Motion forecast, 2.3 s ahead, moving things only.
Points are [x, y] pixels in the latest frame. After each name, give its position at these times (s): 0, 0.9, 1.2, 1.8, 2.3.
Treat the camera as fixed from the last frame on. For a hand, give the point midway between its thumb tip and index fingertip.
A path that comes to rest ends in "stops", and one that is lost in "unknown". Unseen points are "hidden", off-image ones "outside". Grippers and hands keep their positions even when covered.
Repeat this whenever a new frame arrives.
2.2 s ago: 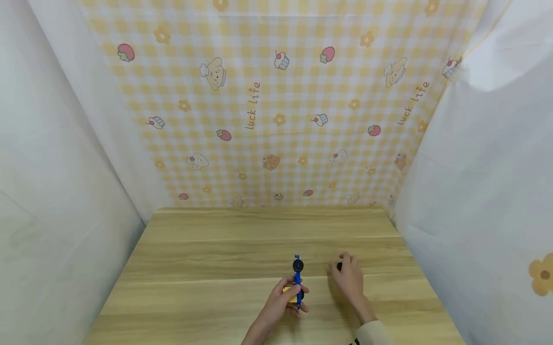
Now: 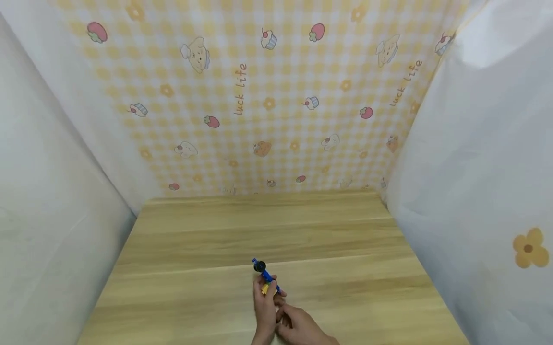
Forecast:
blue and yellow toy brick car: [267, 278] [286, 277] [285, 276] [283, 273] hidden
left hand: [268, 279] [286, 280] stops
right hand: [274, 326] [293, 285] stops

